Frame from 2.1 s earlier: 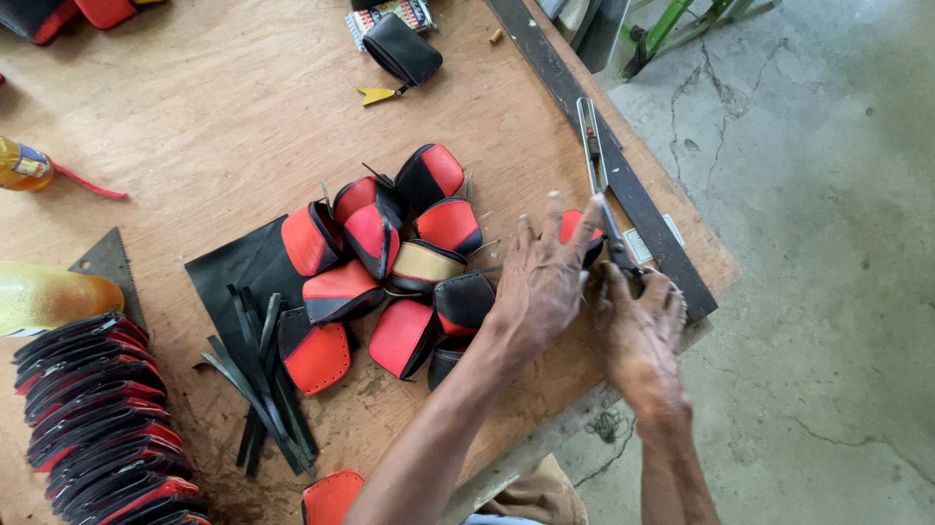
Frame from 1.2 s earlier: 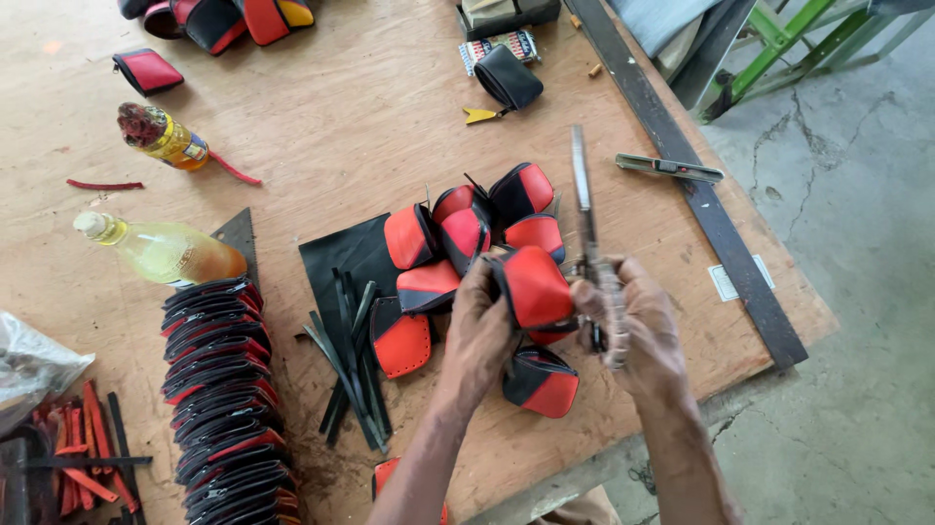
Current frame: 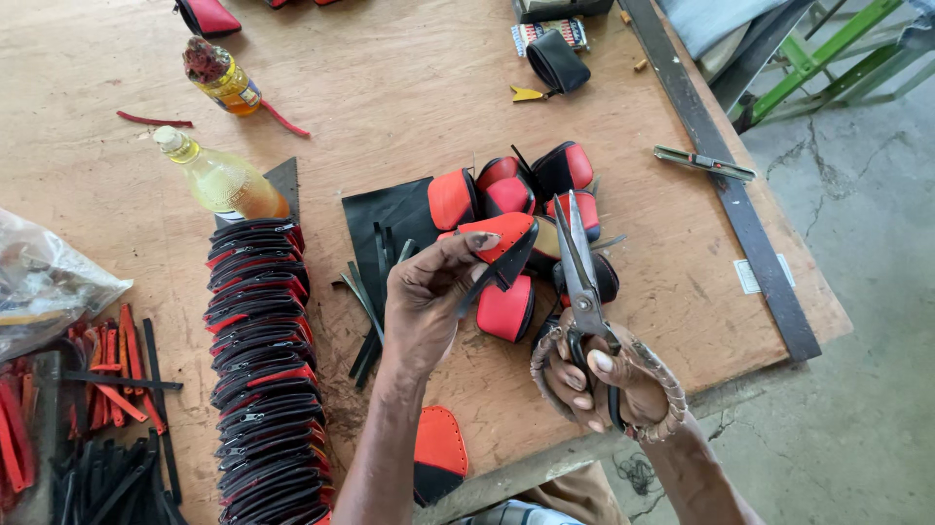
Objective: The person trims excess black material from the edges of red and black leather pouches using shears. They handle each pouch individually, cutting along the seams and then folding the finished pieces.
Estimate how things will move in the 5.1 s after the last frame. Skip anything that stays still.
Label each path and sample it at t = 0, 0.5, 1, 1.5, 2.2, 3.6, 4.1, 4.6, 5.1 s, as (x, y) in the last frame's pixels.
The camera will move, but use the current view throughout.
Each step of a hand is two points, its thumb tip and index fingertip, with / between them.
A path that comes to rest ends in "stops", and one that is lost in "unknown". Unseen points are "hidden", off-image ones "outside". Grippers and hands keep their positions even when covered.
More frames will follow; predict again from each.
large metal shears: (587, 314) (565, 366) (560, 364) (562, 358) (566, 348) (574, 319) (625, 279) (604, 281) (559, 391)
red and black leather pouch: (500, 245) (506, 240) (512, 248) (511, 242) (500, 227) (400, 193) stops
red and black leather pouch: (453, 198) (453, 198) (453, 198) (453, 198) (453, 198) (457, 197) (520, 278) (523, 293) (502, 270)
left hand: (483, 271)/(486, 241) (489, 274)/(489, 240) (494, 283)/(500, 247) (492, 283)/(503, 247) (493, 282)/(498, 238) (483, 237)/(478, 201) (484, 271)/(492, 256) (496, 289)/(510, 262) (482, 287)/(486, 252)
right hand: (603, 357)/(573, 355) (560, 412)/(555, 383) (555, 409)/(559, 381) (555, 396)/(564, 370) (548, 385)/(577, 365) (550, 352)/(570, 342) (578, 319)/(603, 283) (572, 307)/(597, 278) (543, 428)/(558, 404)

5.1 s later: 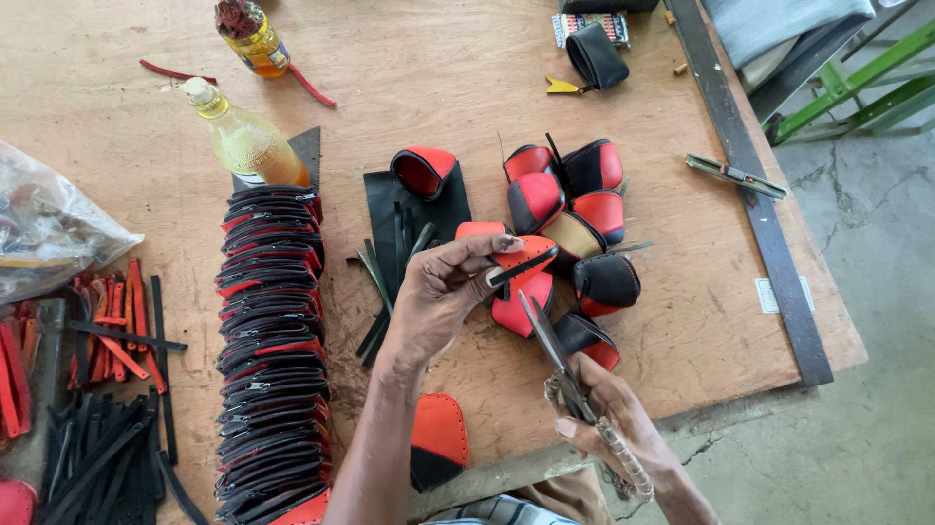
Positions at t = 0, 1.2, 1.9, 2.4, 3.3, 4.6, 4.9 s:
large metal shears: (570, 386) (564, 379) (564, 380) (562, 376) (578, 344) (615, 349) (616, 345)
red and black leather pouch: (523, 260) (533, 255) (534, 256) (532, 240) (419, 122) (403, 119) (403, 119)
red and black leather pouch: (479, 232) (479, 232) (479, 232) (479, 232) (479, 232) (479, 232) (533, 282)
left hand: (502, 275)/(510, 239) (500, 291)/(521, 254) (509, 288)/(522, 252) (501, 290)/(521, 234) (452, 169)/(457, 126) (491, 207)/(485, 195) (538, 300)/(526, 251)
right hand: (551, 422)/(567, 399) (550, 412)/(560, 393) (548, 406)/(564, 399) (551, 418)/(566, 391) (567, 377)/(560, 371) (607, 379)/(595, 374) (605, 372)/(597, 369)

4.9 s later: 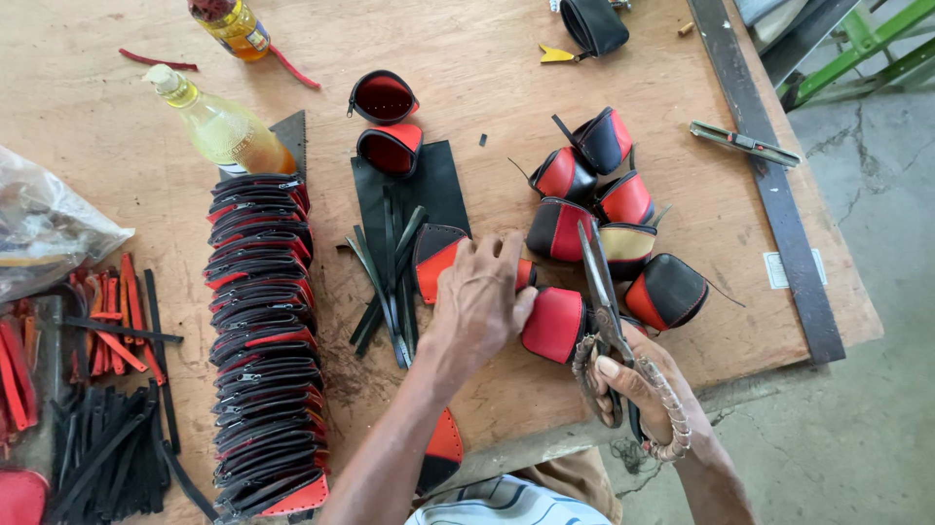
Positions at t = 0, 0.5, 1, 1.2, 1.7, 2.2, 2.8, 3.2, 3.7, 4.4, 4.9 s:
large metal shears: (609, 332) (597, 327) (590, 339) (593, 331) (586, 338) (584, 335) (606, 245) (605, 244) (608, 339) (569, 367) (571, 363)
red and black leather pouch: (517, 274) (527, 241) (544, 251) (543, 246) (527, 256) (530, 248) (543, 250) (543, 247) (518, 236) stops
left hand: (529, 289)/(515, 238) (506, 246)/(512, 227) (502, 262)/(508, 229) (501, 266)/(510, 230) (505, 275)/(498, 231) (503, 264)/(499, 229) (525, 273)/(522, 242) (529, 270)/(525, 239) (492, 262)/(488, 225) stops
right hand: (598, 361)/(590, 357) (577, 365)/(574, 348) (571, 376)/(561, 350) (574, 370)/(567, 351) (566, 376)/(561, 353) (561, 376)/(562, 355) (555, 271)/(585, 254) (559, 269)/(584, 252) (584, 381)/(572, 348) (558, 408)/(545, 365) (559, 406)/(556, 374)

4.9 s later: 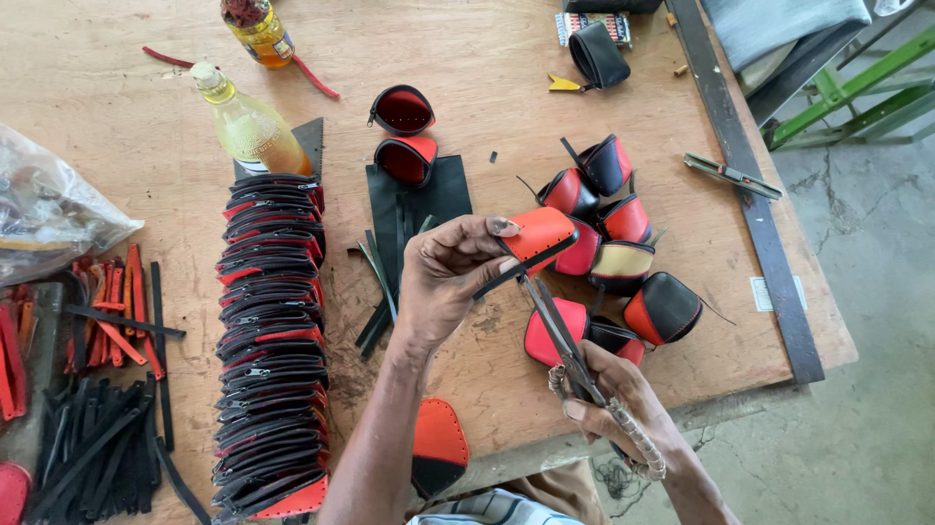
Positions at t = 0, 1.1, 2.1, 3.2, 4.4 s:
large metal shears: (576, 369) (581, 366) (595, 356) (652, 338) (689, 315)
red and black leather pouch: (539, 238) (540, 240) (450, 168) stops
pink-red and black leather pouch: (552, 331) (552, 331) (552, 331) (585, 329) (586, 300)
left hand: (508, 263)/(506, 227) (514, 270)/(513, 236) (467, 223)/(468, 176) (585, 360)/(558, 281) (543, 298)/(562, 272)
right hand: (564, 410)/(559, 380) (566, 396)/(580, 382) (579, 384)/(596, 379) (624, 361)/(621, 353) (620, 340)/(639, 322)

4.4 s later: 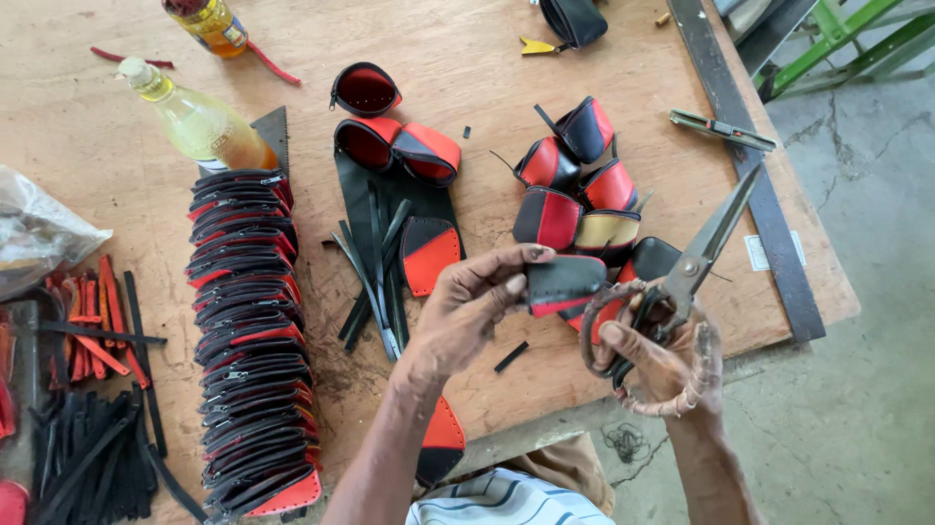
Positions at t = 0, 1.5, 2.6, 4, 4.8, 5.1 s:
large metal shears: (675, 292) (634, 252) (581, 352) (588, 363) (640, 320) (641, 317)
pink-red and black leather pouch: (565, 284) (554, 252) (542, 231) (464, 142) (463, 159) (463, 159)
red and black leather pouch: (545, 165) (545, 165) (545, 165) (545, 165) (578, 202) (550, 225)
crimson and black leather pouch: (548, 219) (548, 219) (548, 219) (548, 219) (611, 247) (613, 246)
red and navy leather pouch: (608, 187) (608, 187) (608, 187) (608, 187) (638, 193) (637, 194)
tan and black leather pouch: (606, 233) (606, 233) (606, 233) (606, 233) (668, 244) (673, 245)
black and orange leather pouch: (650, 264) (650, 264) (650, 264) (650, 264) (708, 297) (714, 300)
black and orange leather pouch: (587, 314) (587, 314) (587, 314) (587, 314) (646, 300) (645, 306)
left hand: (523, 284)/(541, 256) (536, 280)/(541, 236) (514, 267)/(527, 219) (476, 198)/(489, 137) (570, 269)/(596, 209) (544, 293)/(554, 258)
right hand: (604, 321)/(625, 302) (585, 286)/(602, 269) (565, 387)/(576, 371) (568, 389)/(592, 381) (612, 344)/(614, 332) (617, 340)/(620, 331)

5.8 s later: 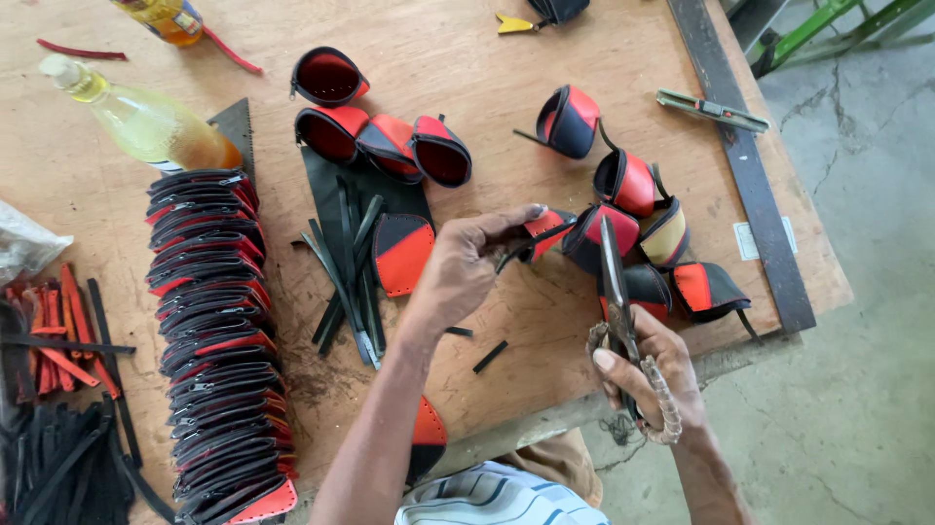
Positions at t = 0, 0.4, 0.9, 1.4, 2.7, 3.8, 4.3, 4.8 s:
large metal shears: (621, 328) (581, 350) (574, 355) (572, 354) (576, 354) (592, 357) (583, 392) (601, 377)
red and black leather pouch: (546, 232) (540, 232) (537, 229) (535, 231) (532, 230) (470, 166) stops
left hand: (513, 249)/(542, 207) (512, 256)/(522, 220) (509, 256)/(517, 215) (509, 259)/(517, 214) (506, 265)/(521, 229) (490, 233)/(485, 206) (519, 314)/(521, 294) (470, 332)/(467, 306)
right hand: (598, 354)/(602, 346) (569, 390)/(571, 367) (560, 393)/(562, 370) (564, 395)/(563, 369) (557, 381)/(567, 376) (577, 383)/(581, 379) (570, 421)/(582, 405) (590, 405)/(590, 393)

